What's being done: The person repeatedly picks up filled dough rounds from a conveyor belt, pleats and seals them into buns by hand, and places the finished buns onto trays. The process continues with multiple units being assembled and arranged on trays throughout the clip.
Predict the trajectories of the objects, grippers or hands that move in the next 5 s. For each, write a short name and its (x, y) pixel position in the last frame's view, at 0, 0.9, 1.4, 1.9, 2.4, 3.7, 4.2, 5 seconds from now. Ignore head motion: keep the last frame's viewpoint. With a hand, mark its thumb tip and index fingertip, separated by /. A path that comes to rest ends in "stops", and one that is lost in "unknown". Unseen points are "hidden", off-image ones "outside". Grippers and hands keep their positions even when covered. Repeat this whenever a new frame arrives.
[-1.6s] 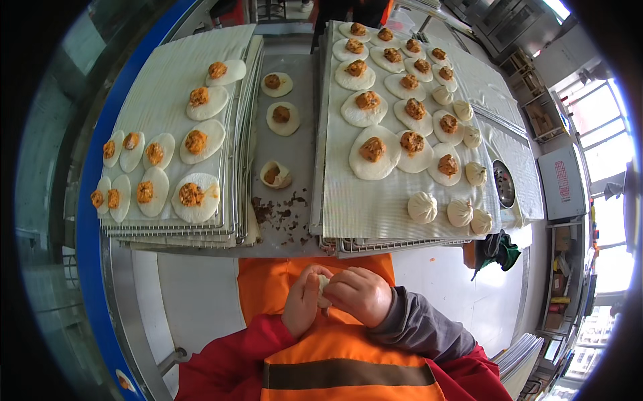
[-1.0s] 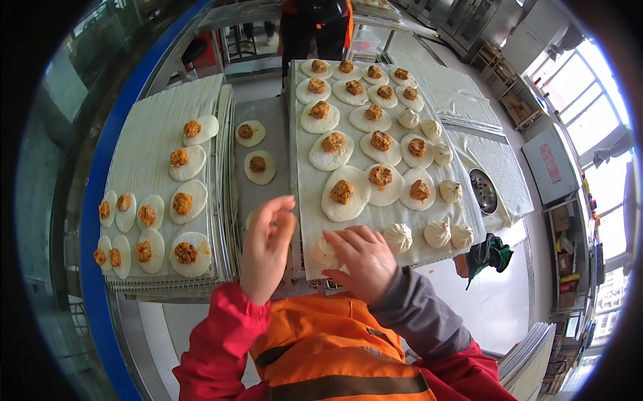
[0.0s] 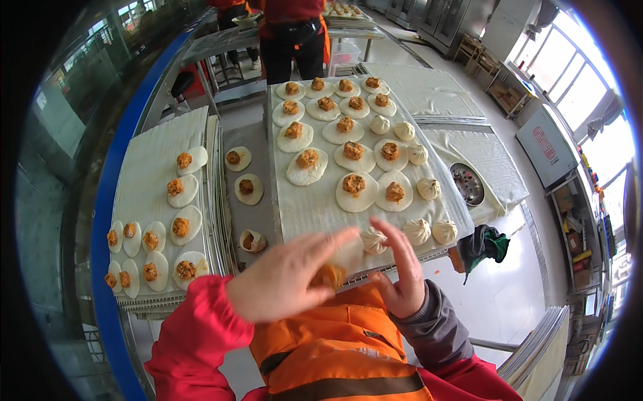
filled dough bun: (328, 275) (300, 332) (309, 336) (311, 336) (314, 343) (308, 335) (313, 336) (307, 332)
left hand: (324, 290)/(347, 231) (314, 336)/(308, 322) (315, 338)/(314, 327) (313, 334)/(316, 320) (313, 339)/(319, 332) (312, 335)/(314, 318) (313, 335)/(315, 318) (294, 310)/(316, 320)
right hand: (369, 274)/(376, 236) (323, 327)/(318, 319) (320, 332)/(318, 325) (321, 329)/(315, 320) (319, 337)/(311, 329) stops

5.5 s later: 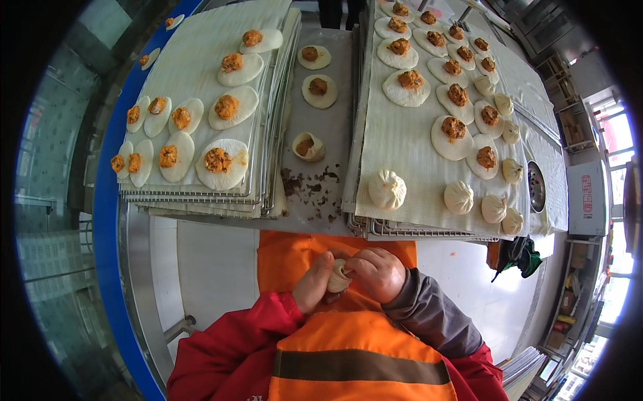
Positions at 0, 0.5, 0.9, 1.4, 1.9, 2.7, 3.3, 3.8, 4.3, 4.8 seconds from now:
filled dough bun: (339, 276) (337, 277) (333, 277) (318, 274) (322, 229) hidden hidden hidden hidden hidden
dough round with orange filling: (174, 21) (174, 21) (174, 21) (174, 21) (174, 21) (115, 262) (121, 319) (72, 246) (158, 77) (160, 73)
dough round with orange filling: hidden hidden (108, 55) (108, 55) (108, 55) (108, 55) (91, 240) (95, 201) (212, 71) (212, 71)
dough round with orange filling: hidden hidden hidden hidden hidden (76, 55) (76, 55) (76, 55) (76, 55) (166, 76)
left hand: (329, 249)/(350, 264) (332, 253)/(347, 261) (331, 259)/(338, 268) (310, 240)/(329, 267) (296, 190)/(338, 182) (123, 267)/(125, 269) (148, 332)/(135, 326) (87, 257)/(93, 248) (162, 77)/(156, 71) (124, 162)/(124, 173)
right hand: (351, 275)/(350, 268) (350, 279)/(349, 272) (349, 276)/(347, 270) (330, 282)/(324, 274) (336, 254)/(329, 201) (112, 162)/(113, 150) (125, 253)/(123, 241) (115, 218)/(116, 204) (224, 55)/(221, 45) (190, 61)/(194, 54)

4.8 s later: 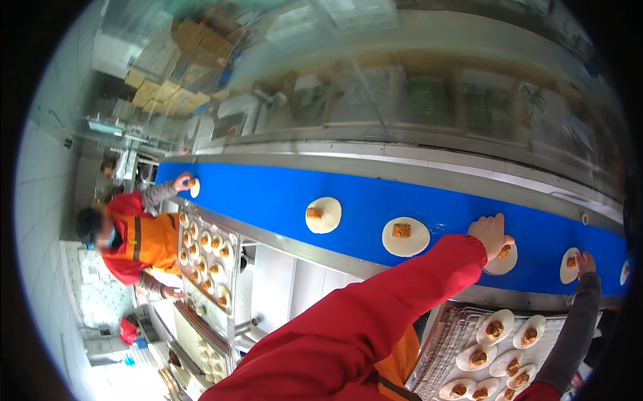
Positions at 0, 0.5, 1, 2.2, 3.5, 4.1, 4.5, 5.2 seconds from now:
dough round with orange filling: (499, 256) (437, 243) (408, 231) (545, 335) stops
dough round with orange filling: (571, 265) (536, 258) (536, 304) (564, 332) stops
dough round with orange filling: hidden hidden hidden hidden (367, 212) (557, 320) (586, 340) (589, 329)
dough round with orange filling: hidden hidden hidden hidden (553, 272) (572, 319) (580, 335) (580, 335)
left hand: (506, 246)/(495, 231) (414, 241)/(416, 218) (401, 223)/(405, 207) (547, 300)/(562, 281) (364, 217)/(363, 204) (556, 306)/(557, 298) (594, 345)/(597, 336) (560, 250)/(561, 228)
right hand: (578, 256)/(584, 252) (507, 263)/(521, 243) (507, 296)/(518, 268) (571, 331)/(569, 332) (536, 265)/(544, 239) (576, 322)/(580, 321) (589, 338)/(590, 327) (593, 320)/(599, 317)

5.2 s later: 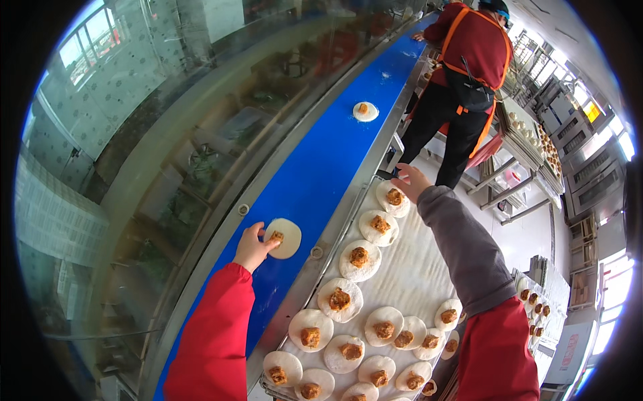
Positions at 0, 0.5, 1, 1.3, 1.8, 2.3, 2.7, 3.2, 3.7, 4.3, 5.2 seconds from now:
dough round with orange filling: (282, 239) (248, 295) (221, 346) (213, 374) (188, 384) (263, 375) (413, 308) (414, 299) stops
dough round with orange filling: (366, 111) (366, 111) (322, 179) (306, 208) (283, 246) (380, 280) (385, 281) stops
left hand: (277, 241)/(263, 227) (253, 307)/(238, 292) (228, 361)/(217, 338) (220, 384)/(208, 369) (174, 380)/(184, 375) (257, 380)/(262, 356) (416, 315)/(410, 296) (415, 295)/(414, 278) (342, 301)/(344, 279) (286, 343)/(295, 326) outside
right hand: (391, 182)/(395, 167) (362, 157)/(367, 146) (319, 178)/(322, 165) (304, 206)/(314, 185) (283, 259)/(277, 232) (382, 283)/(386, 257) (428, 287)/(415, 278) (419, 290)/(416, 278) (456, 307)/(457, 291) (421, 399)/(417, 390) outside

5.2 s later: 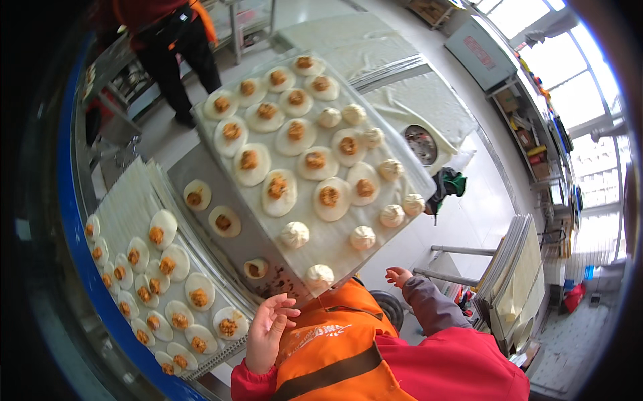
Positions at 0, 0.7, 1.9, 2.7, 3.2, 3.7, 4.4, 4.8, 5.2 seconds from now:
folded dough wrapper with filling: (255, 269) (255, 269) (255, 269) (268, 258) (267, 265) (278, 285) (310, 284) (312, 294) (307, 286)
left hand: (284, 316)/(282, 297) (414, 253)/(412, 241) (298, 285)/(292, 274) (269, 256)/(262, 251) (259, 261)/(261, 256) (278, 284)/(263, 263) (296, 279)/(293, 262) (309, 286)/(313, 271) (301, 283)/(299, 266)
right hand: (388, 271)/(386, 271) (432, 189)/(438, 179) (444, 182)/(448, 175) (425, 180)/(420, 168) (399, 200)/(390, 184) (302, 281)/(284, 267) (310, 282)/(303, 279) (319, 292)/(308, 288) (307, 286)/(300, 282)

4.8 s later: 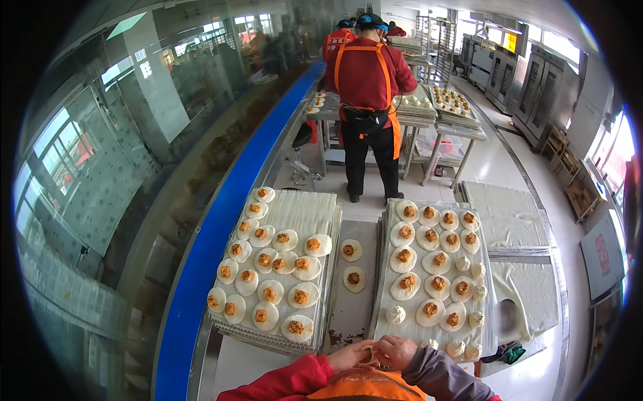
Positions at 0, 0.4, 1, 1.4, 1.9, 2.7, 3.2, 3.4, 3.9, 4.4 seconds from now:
folded dough wrapper with filling: (370, 355) (369, 350) (365, 350) (370, 344) (360, 344) (339, 341) (341, 342) (344, 343) (351, 346) (353, 346)
left hand: (372, 350)/(382, 346) (370, 344)/(377, 335) (366, 341)/(373, 335) (371, 341)/(376, 330) (362, 337)/(370, 331) (332, 322)/(353, 327) (339, 326)/(356, 329) (339, 328)/(357, 334) (348, 329)/(363, 340) (351, 330)/(365, 342)
right hand: (378, 354)/(376, 346) (374, 346)/(373, 341) (369, 347)/(366, 340) (372, 342)/(370, 335) (363, 336)/(358, 334) (355, 340)/(347, 333) (356, 341)/(353, 335) (358, 344)/(355, 339) (363, 347)/(361, 343) (367, 348)/(366, 344)

